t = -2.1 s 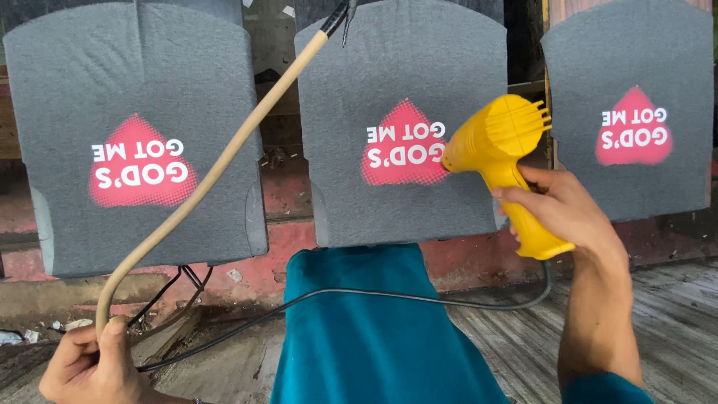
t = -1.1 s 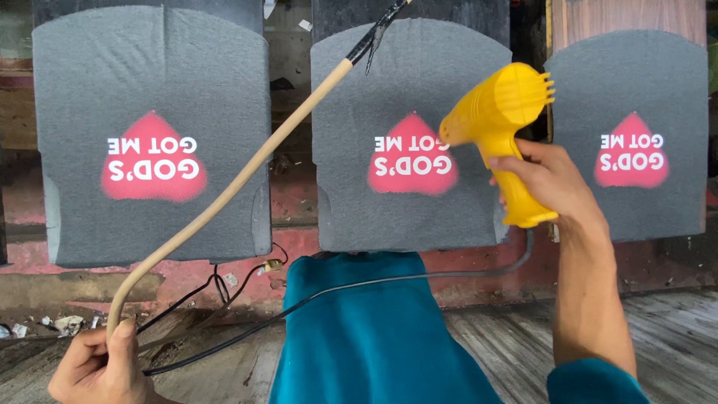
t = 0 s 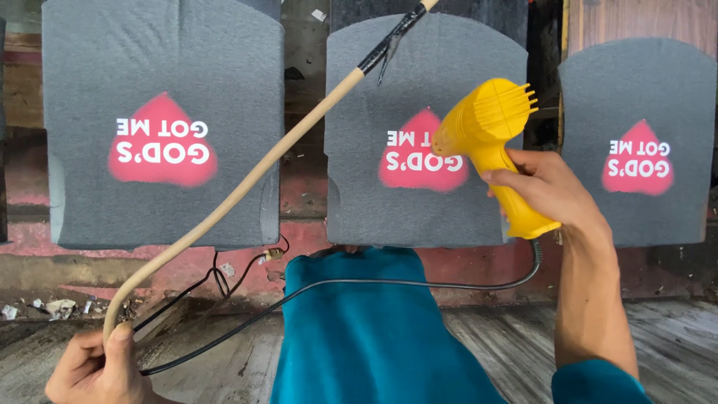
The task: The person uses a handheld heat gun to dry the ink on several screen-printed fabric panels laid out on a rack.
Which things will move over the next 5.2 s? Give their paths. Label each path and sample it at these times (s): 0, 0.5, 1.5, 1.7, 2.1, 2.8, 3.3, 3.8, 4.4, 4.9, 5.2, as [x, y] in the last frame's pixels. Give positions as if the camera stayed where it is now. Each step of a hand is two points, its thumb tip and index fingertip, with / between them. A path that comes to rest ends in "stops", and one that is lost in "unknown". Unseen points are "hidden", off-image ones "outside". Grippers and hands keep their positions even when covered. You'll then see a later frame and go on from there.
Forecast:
yellow heat gun: [487, 139] [470, 126] [448, 137] [441, 125] [424, 118] [100, 157] [95, 161] [91, 161] [113, 162] [125, 144] [131, 145]
beige power cable with black tape: [245, 187] [247, 203] [269, 200] [272, 201] [274, 205] [115, 212] outside outside outside stops
left hand: [122, 317]/[124, 335] [121, 340]/[115, 354] [140, 343]/[137, 357] [142, 343]/[138, 356] [124, 335]/[119, 349] outside outside outside outside outside outside
right hand: [485, 176]/[483, 179] [469, 167]/[470, 173] [455, 173]/[467, 179] [446, 164]/[454, 170] [421, 157]/[432, 161] [95, 196]/[110, 192] [89, 202]/[110, 208] [85, 204]/[104, 210] [101, 203]/[127, 211] [111, 185]/[129, 188] [118, 186]/[136, 188]

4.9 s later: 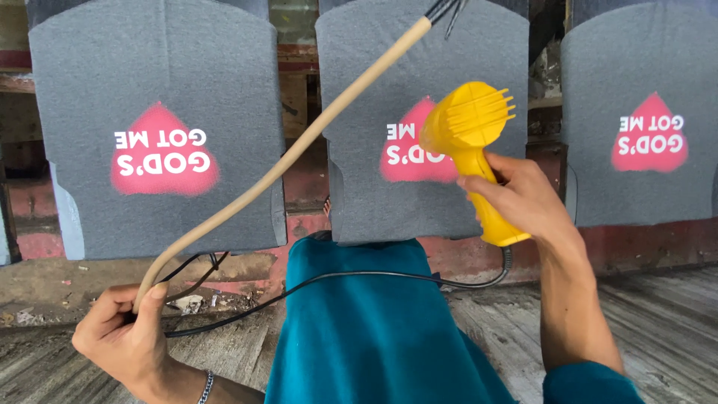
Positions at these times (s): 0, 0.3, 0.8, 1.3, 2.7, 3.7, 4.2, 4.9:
yellow heat gun: [470, 144] [480, 144] [489, 150] [513, 163] [515, 118] [510, 121] [483, 125] [468, 119]
beige power cable with black tape: [282, 167] [284, 171] [277, 171] [273, 156] [281, 171] [277, 176] [275, 182] [270, 195]
left hand: [160, 283]/[151, 295] [163, 282]/[154, 295] [158, 276]/[147, 288] [154, 273]/[142, 281] [162, 277]/[151, 289] [155, 283]/[145, 293] [154, 290]/[143, 298] [148, 303]/[139, 314]
right hand: [462, 182]/[460, 184] [474, 182]/[471, 183] [480, 187]/[479, 189] [504, 197]/[508, 205] [505, 154]/[505, 158] [500, 158]/[503, 166] [478, 164]/[477, 166] [465, 160]/[463, 160]

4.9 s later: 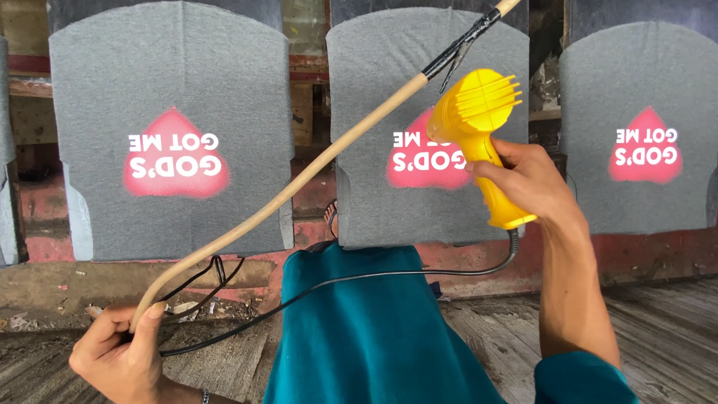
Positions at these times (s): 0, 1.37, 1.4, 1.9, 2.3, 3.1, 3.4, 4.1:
yellow heat gun: [476, 129] [446, 143] [445, 146] [254, 176] [110, 182] [102, 165] [105, 164] [123, 176]
beige power cable with black tape: [280, 199] [302, 211] [301, 213] [222, 204] [30, 185] outside outside outside
left hand: [158, 302]/[148, 313] [160, 323]/[149, 337] [159, 323]/[147, 338] [42, 303]/[27, 319] outside outside outside outside
right hand: [473, 168]/[471, 168] [457, 177]/[463, 181] [459, 180]/[464, 184] [259, 213]/[267, 205] [113, 222]/[131, 225] [95, 208]/[114, 203] [97, 205]/[122, 206] [116, 216]/[134, 219]

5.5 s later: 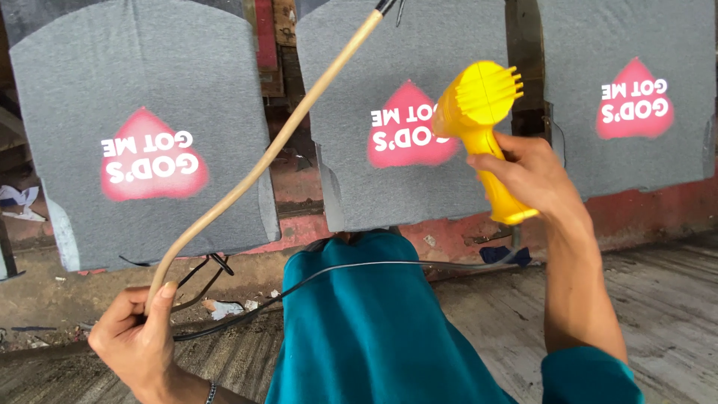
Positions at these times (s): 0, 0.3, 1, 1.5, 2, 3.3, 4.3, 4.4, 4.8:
yellow heat gun: [479, 123] [486, 118] [502, 125] [497, 99] [504, 95] [449, 100] [413, 83] [401, 88] [230, 169]
beige power cable with black tape: [268, 158] [273, 156] [275, 140] [274, 134] [275, 140] [281, 164] [276, 178] [273, 172] [127, 167]
left hand: [168, 283]/[163, 297] [171, 279]/[165, 293] [175, 269]/[171, 285] [184, 264]/[180, 279] [186, 268]/[183, 279] [188, 296]/[184, 313] [170, 311]/[164, 333] [160, 307]/[155, 323] outside
right hand: [472, 160]/[473, 165] [480, 154]/[474, 150] [498, 162]/[500, 169] [493, 135]/[489, 136] [502, 133]/[506, 140] [455, 138]/[461, 142] [420, 123]/[427, 132] [408, 124]/[408, 121] [244, 205]/[251, 205]

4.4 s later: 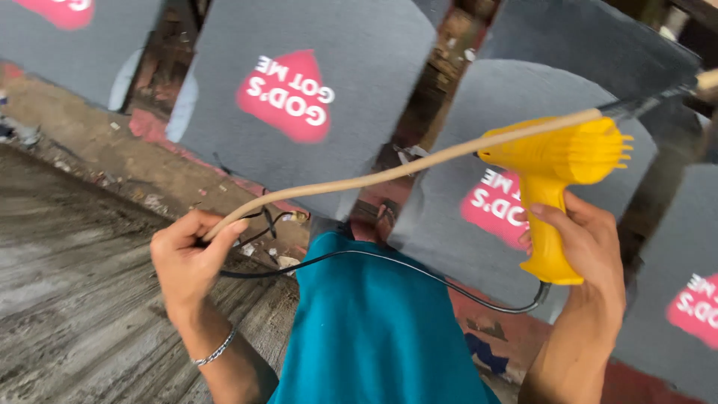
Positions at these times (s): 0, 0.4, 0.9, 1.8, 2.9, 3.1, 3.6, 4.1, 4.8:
yellow heat gun: [546, 175] [360, 147] [256, 83] [236, 70] [271, 100] [283, 82] [295, 98] [314, 118] [317, 112]
beige power cable with black tape: [395, 173] [302, 101] [165, 24] [168, 22] [174, 30] [167, 21] [171, 27] [169, 19] [174, 22]
left hand: [242, 221]/[230, 231] [125, 141]/[121, 154] outside outside outside outside outside outside outside
right hand: [532, 207]/[531, 204] [353, 183]/[355, 185] [242, 119]/[246, 118] [214, 101]/[223, 104] [248, 130]/[256, 137] [258, 112]/[268, 111] [272, 128]/[280, 127] [291, 148]/[296, 153] [296, 141]/[299, 147]

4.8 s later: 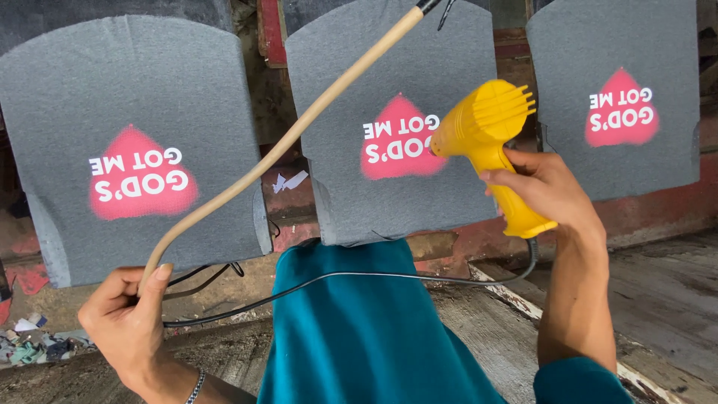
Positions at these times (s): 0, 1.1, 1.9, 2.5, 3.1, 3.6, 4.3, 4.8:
yellow heat gun: [486, 140] [487, 108] [453, 121] [428, 128] [413, 131] [400, 111] [99, 204] [76, 215]
beige power cable with black tape: [280, 147] [277, 160] [279, 166] [281, 180] [289, 195] [293, 203] [66, 219] outside
left hand: [166, 265]/[157, 276] [160, 275]/[152, 288] [156, 284]/[148, 295] [150, 297]/[142, 305] [147, 314]/[138, 323] [142, 320]/[129, 333] outside outside
right hand: [484, 176]/[482, 179] [481, 142]/[478, 142] [453, 157]/[448, 156] [431, 164]/[428, 163] [424, 166]/[416, 162] [403, 148]/[404, 148] [111, 245]/[123, 246] [75, 256]/[90, 244]

